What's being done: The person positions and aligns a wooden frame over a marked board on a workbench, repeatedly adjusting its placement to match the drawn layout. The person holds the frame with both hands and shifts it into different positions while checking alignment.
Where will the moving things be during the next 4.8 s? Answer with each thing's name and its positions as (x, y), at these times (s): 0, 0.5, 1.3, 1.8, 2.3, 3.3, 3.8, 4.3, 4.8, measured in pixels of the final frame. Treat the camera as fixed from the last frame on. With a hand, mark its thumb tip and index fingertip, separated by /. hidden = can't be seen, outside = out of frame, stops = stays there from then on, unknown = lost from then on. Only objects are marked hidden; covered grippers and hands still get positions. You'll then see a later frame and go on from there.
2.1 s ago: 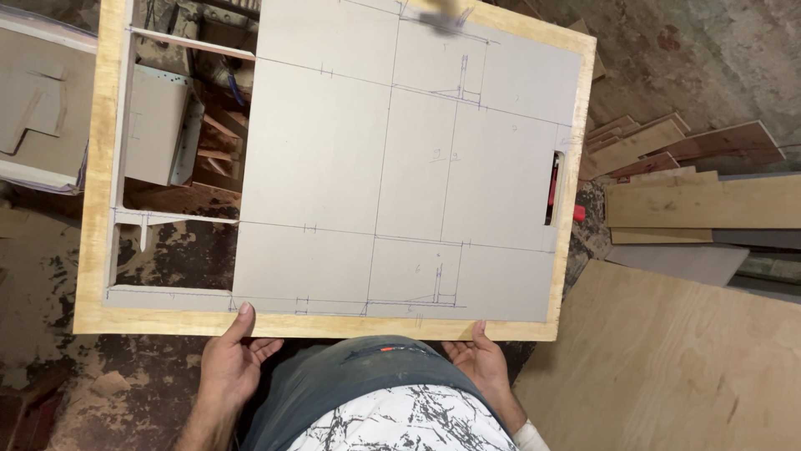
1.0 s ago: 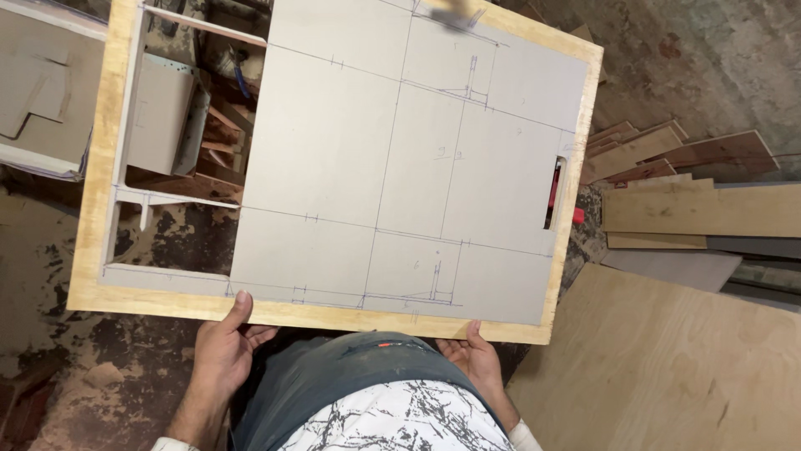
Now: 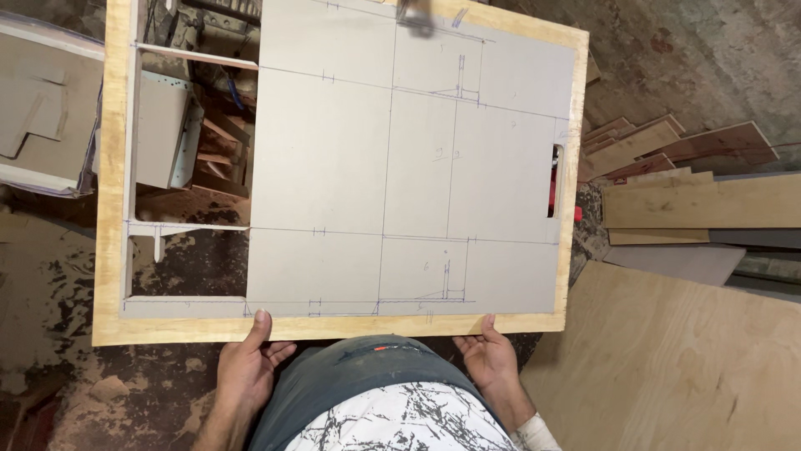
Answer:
left hand: (260, 315)/(275, 324) (259, 311)/(274, 319) (255, 306)/(270, 312) (250, 303)/(265, 312) (250, 303)/(266, 312) (256, 302)/(270, 309) (254, 301)/(269, 308) (254, 297)/(270, 306) (250, 295)/(266, 302)
right hand: (492, 315)/(478, 312) (489, 321)/(474, 316) (488, 321)/(468, 320) (484, 320)/(466, 318) (485, 319)/(468, 316) (487, 311)/(471, 309) (485, 309)/(470, 308) (484, 310)/(467, 308) (482, 309)/(460, 310)

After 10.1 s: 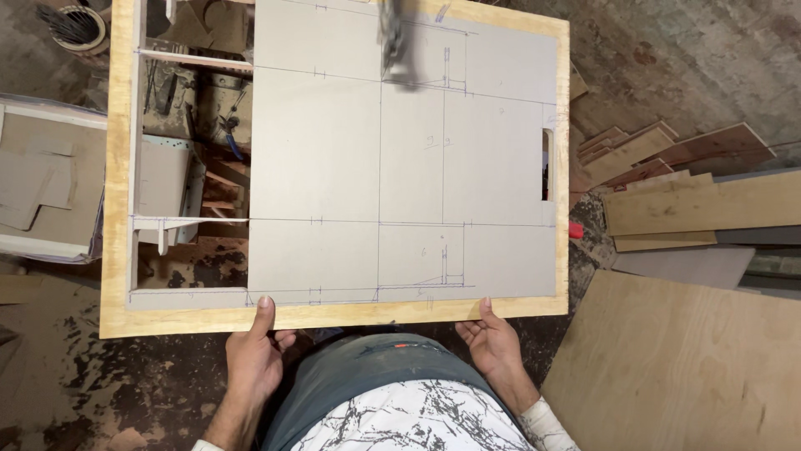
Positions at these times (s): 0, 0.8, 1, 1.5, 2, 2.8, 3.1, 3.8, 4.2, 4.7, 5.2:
plywood board with grey marked layout sheet and cutouts: (349, 149) (349, 147) (349, 145) (353, 139) (353, 138) (355, 135) (356, 135) (353, 131) (351, 129) (351, 125) (351, 121)
left hand: (264, 301)/(276, 308) (261, 300)/(273, 308) (262, 299)/(275, 310) (268, 295)/(279, 300) (269, 291)/(278, 296) (270, 287)/(281, 296) (271, 288)/(284, 298) (268, 284)/(280, 292) (265, 280)/(276, 287) (265, 276)/(277, 286) (264, 272)/(276, 281)
right hand: (487, 299)/(473, 301) (485, 299)/(471, 302) (486, 298)/(472, 302) (490, 294)/(477, 295) (489, 291)/(476, 294) (491, 289)/(477, 292) (492, 288)/(478, 290) (489, 286)/(475, 288) (488, 285)/(473, 287) stops

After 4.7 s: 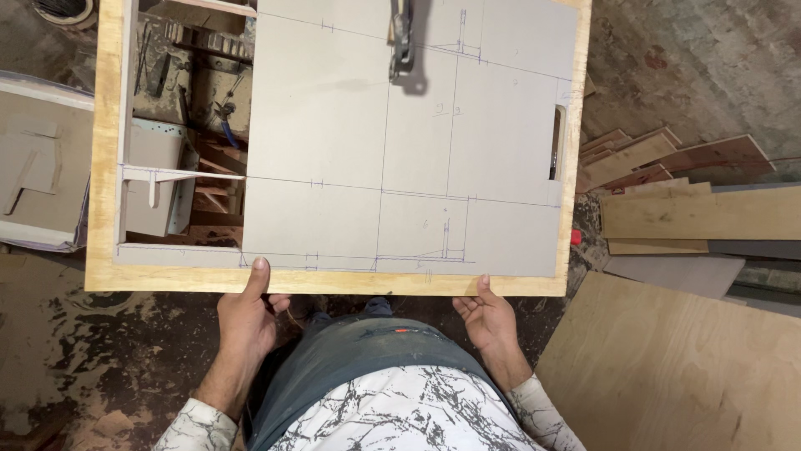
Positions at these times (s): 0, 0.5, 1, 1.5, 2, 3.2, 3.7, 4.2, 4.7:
plywood board with grey marked layout sheet and cutouts: (353, 108) (353, 103) (353, 97) (353, 94) (353, 93) (358, 82) (360, 75) (361, 71) (362, 68)
left hand: (258, 262)/(271, 272) (258, 257)/(270, 266) (256, 251)/(268, 261) (258, 248)/(269, 256) (259, 247)/(269, 255) (269, 235)/(282, 248) (268, 229)/(279, 240) (271, 225)/(283, 237) (272, 222)/(280, 231)
right hand: (485, 276)/(471, 278) (486, 272)/(471, 274) (484, 269)/(471, 269) (486, 265)/(472, 266) (487, 262)/(472, 264) (495, 248)/(480, 251) (495, 245)/(480, 247) (496, 240)/(482, 243) (497, 238)/(483, 241)

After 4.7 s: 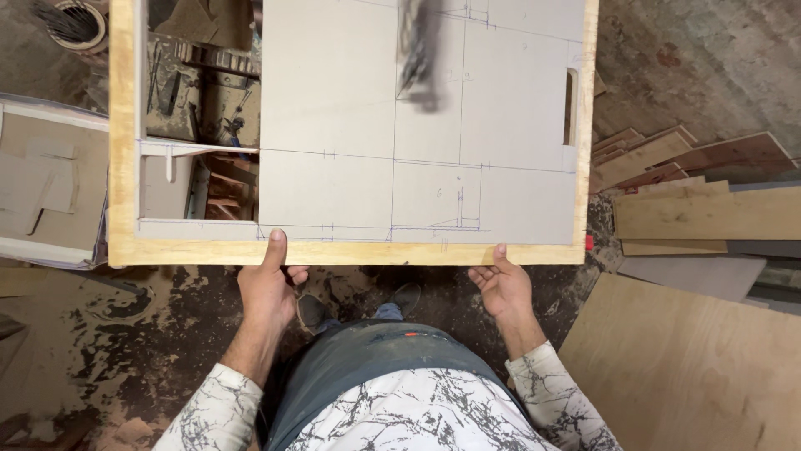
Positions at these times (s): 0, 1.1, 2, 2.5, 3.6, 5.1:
plywood board with grey marked layout sheet and cutouts: (363, 78) (370, 81) (370, 70) (370, 60) (370, 65) (369, 73)
left hand: (276, 233)/(285, 241) (276, 243)/(287, 251) (270, 220)/(280, 228) (277, 208)/(284, 218) (267, 211)/(277, 222) (274, 226)/(292, 235)

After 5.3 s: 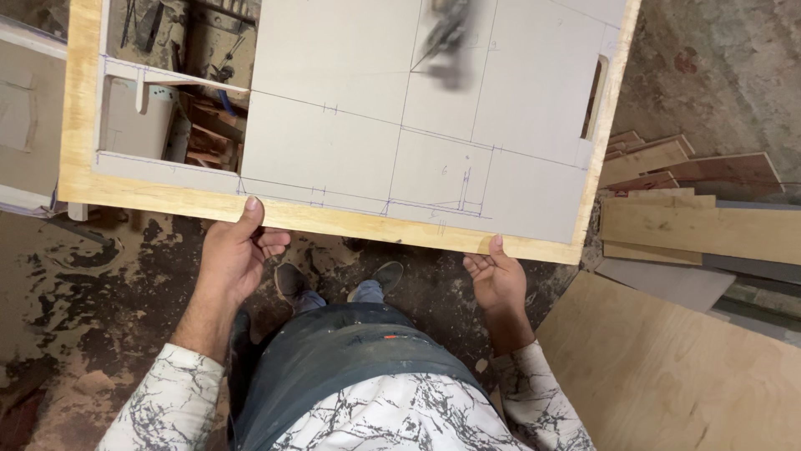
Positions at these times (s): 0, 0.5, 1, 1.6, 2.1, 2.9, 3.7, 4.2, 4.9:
plywood board with grey marked layout sheet and cutouts: (377, 36) (374, 33) (374, 24) (373, 18) (374, 17) (382, 13) (382, 9) (380, 3) outside
left hand: (251, 199)/(272, 211) (254, 199)/(274, 210) (253, 194)/(272, 206) (255, 188)/(273, 203) (253, 185)/(269, 198) (259, 182)/(273, 194) (259, 170)/(275, 187) (260, 167)/(275, 178) (262, 163)/(277, 177)
right hand: (499, 237)/(483, 234) (499, 234)/(482, 233) (497, 232)/(484, 230) (496, 227)/(482, 224) (496, 225)/(481, 223) (499, 224)/(483, 222) (500, 215)/(483, 215) (502, 211)/(486, 211) (503, 206)/(486, 207)

